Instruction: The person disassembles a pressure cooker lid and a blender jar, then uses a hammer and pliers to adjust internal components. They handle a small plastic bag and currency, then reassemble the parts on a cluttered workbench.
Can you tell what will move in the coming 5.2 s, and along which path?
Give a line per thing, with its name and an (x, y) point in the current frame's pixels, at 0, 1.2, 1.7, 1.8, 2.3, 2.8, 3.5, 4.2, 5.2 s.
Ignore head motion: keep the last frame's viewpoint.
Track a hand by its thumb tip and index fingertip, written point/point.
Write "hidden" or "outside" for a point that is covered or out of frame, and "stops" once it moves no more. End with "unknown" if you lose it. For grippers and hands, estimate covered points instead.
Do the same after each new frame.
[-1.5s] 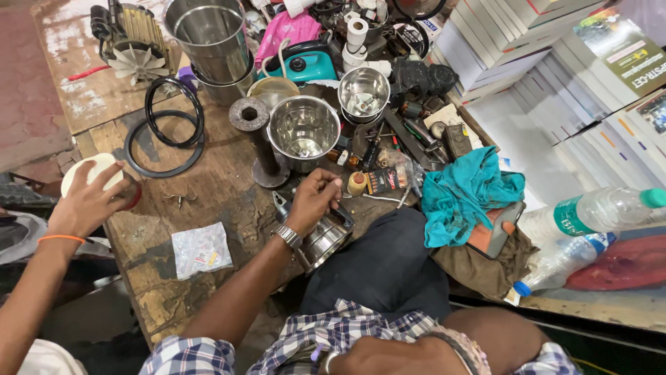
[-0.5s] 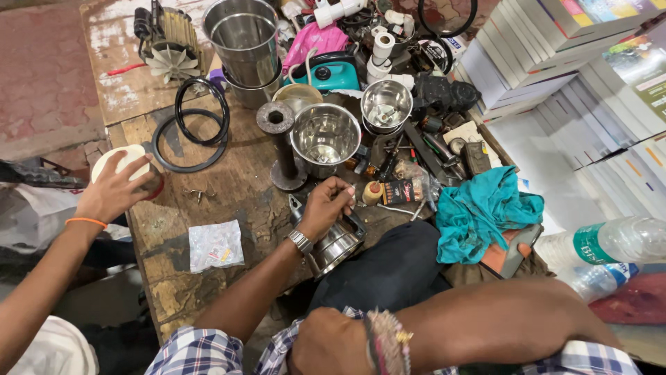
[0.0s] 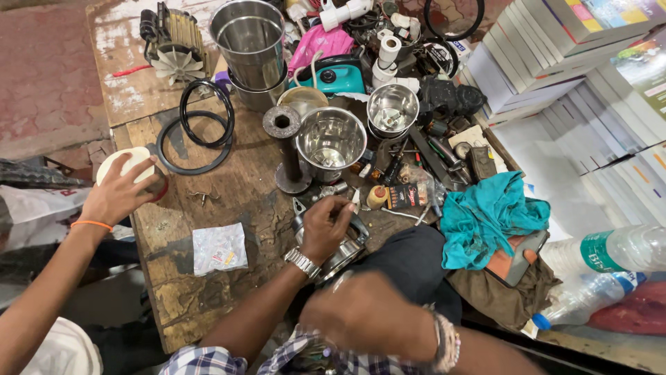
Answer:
steel blender jar with black base and handle: (341, 244) (410, 207) (379, 222) (380, 222) (379, 225) (377, 225) (372, 221) (353, 210) (320, 207)
steel punch rod: hidden (330, 229) (325, 218) (324, 216) (318, 206) (275, 230) (282, 241) stops
left hand: (350, 206)/(346, 204) (319, 246)/(321, 239) (340, 237)/(334, 233) (339, 238)/(333, 234) (317, 211)/(316, 197) (285, 234)/(274, 224) (292, 240)/(275, 222) stops
right hand: (321, 334)/(323, 324) (429, 224)/(424, 214) (404, 235)/(398, 228) (404, 234)/(400, 228) (405, 239)/(400, 228) (400, 236)/(395, 228) (395, 236)/(389, 224) (375, 224)/(374, 212) (339, 235)/(358, 195)

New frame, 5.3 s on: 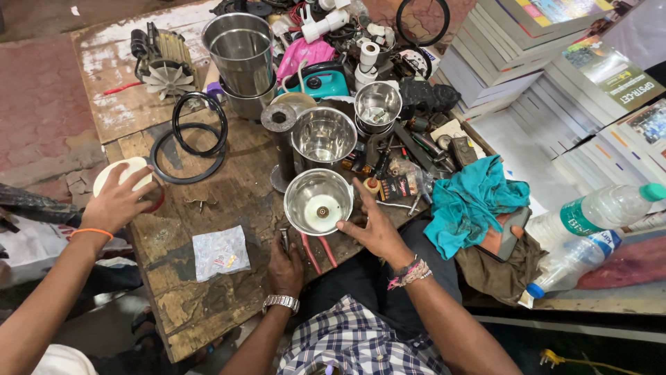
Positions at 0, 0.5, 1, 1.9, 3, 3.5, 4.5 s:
steel blender jar with black base and handle: (318, 202) (319, 208) (319, 216) (359, 183) (310, 209) (338, 199) (308, 203)
steel punch rod: (284, 239) (287, 239) (285, 242) (263, 233) hidden (251, 244) (241, 238)
spool-shaped iron stand: (283, 145) (283, 145) (283, 145) (283, 145) (256, 176) (276, 177) (276, 177)
left hand: (293, 237)/(277, 224) (296, 239)/(281, 226) (294, 238)/(277, 225) (278, 230)/(263, 227) (263, 199)/(242, 184) (272, 227)/(258, 233) (256, 239)/(253, 236)
right hand: (339, 225)/(356, 180) (346, 238)/(336, 213) (353, 244)/(343, 224) (369, 217)/(376, 209) (337, 243)/(333, 228) (376, 208)/(366, 211) (330, 235)/(331, 224)

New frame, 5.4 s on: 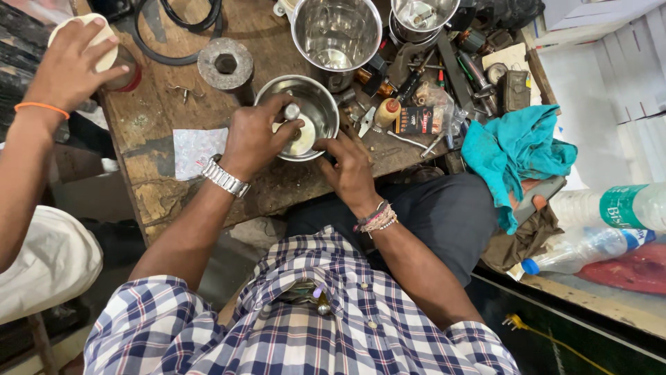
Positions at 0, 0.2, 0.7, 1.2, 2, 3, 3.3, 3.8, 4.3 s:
steel punch rod: (292, 112) (297, 116) (299, 115) (301, 118) (301, 117) (304, 118) stops
right hand: (320, 159)/(319, 144) (321, 160)/(320, 144) (321, 160)/(320, 143) (321, 160)/(320, 143) (323, 160)/(320, 144) (357, 155)/(363, 134) (353, 143)/(360, 114) (376, 156)/(382, 135) (374, 168)/(388, 140)

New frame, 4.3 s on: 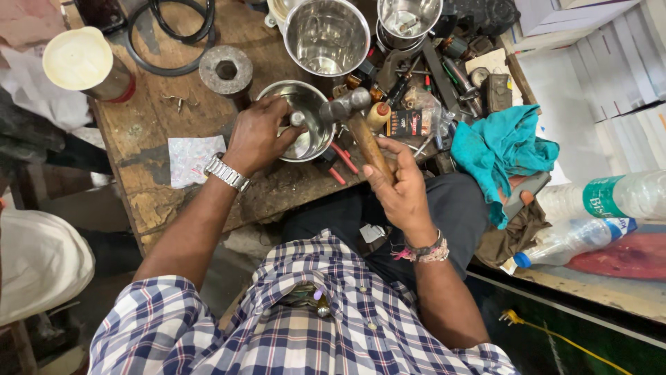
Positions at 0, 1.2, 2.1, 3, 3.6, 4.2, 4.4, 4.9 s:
steel blender jar with black base and handle: (298, 121) (298, 121) (298, 121) (292, 116) (315, 98) (294, 111) stops
steel punch rod: (298, 120) (302, 118) (304, 113) (283, 122) (292, 89) (280, 110) (282, 111) (295, 110)
ball-peen hammer with wooden handle: (362, 133) (380, 119) (334, 212) (310, 191) stops
left hand: (302, 129)/(286, 116) (306, 132)/(293, 112) (306, 127)/(297, 106) (292, 129)/(283, 108) (302, 97)/(293, 67) (288, 113)/(282, 89) (291, 115)/(287, 89) (299, 119)/(295, 98)
right hand: (367, 170)/(379, 142) (374, 163)/(397, 124) (359, 232)/(341, 207) (327, 148)/(334, 115) (346, 138)/(355, 112) (327, 146)/(334, 123) stops

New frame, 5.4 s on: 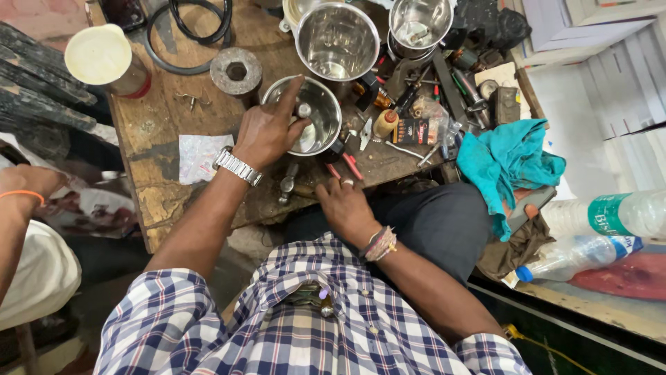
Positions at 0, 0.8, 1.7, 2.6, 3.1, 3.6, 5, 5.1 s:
steel blender jar with black base and handle: (305, 116) (305, 116) (305, 116) (305, 116) (305, 116) (305, 116) (375, 99) (373, 103)
ball-peen hammer with wooden handle: (309, 192) (345, 189) (350, 108) (360, 185) (398, 139) (354, 184) (321, 200) (321, 200)
left hand: (305, 124)/(298, 74) (308, 124)/(293, 64) (306, 124)/(286, 60) (306, 127)/(300, 76) (312, 129)/(291, 62) (309, 121)/(304, 82) (259, 168)/(264, 158) (269, 164)/(273, 146)
right hand: (324, 200)/(321, 189) (358, 217)/(360, 184) (355, 151)/(363, 110) (370, 211)/(358, 177) (395, 182)/(413, 133) (370, 216)/(360, 181) (419, 132)/(392, 129) (417, 133)/(391, 129)

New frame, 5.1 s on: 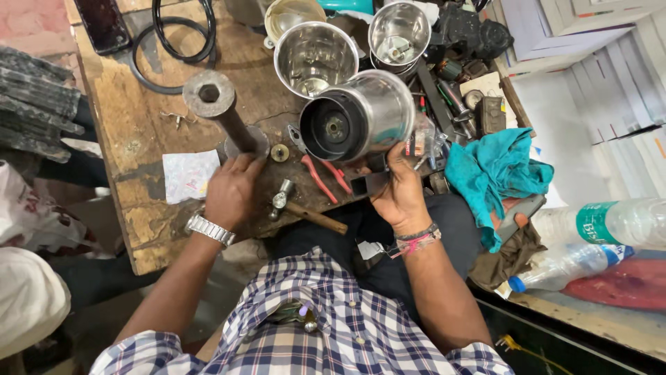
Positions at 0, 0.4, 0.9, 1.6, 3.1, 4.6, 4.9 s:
steel blender jar with black base and handle: (357, 118) (370, 108) (318, 145) (312, 127) stops
small cream coupler with metal shaft: (279, 153) (279, 152) (302, 152) (343, 152) (349, 148) (338, 134) (339, 139)
left hand: (256, 180)/(260, 162) (281, 157)/(271, 143) (272, 151)/(268, 149) (336, 141)/(335, 144) (344, 160)/(338, 123) (336, 145)/(339, 125) (336, 152)/(338, 133)
right hand: (402, 145)/(377, 142) (415, 142)/(388, 142) (353, 181)/(344, 171) (338, 171)/(358, 135) (350, 160)/(377, 131) (345, 147)/(344, 135) (345, 149)/(348, 137)

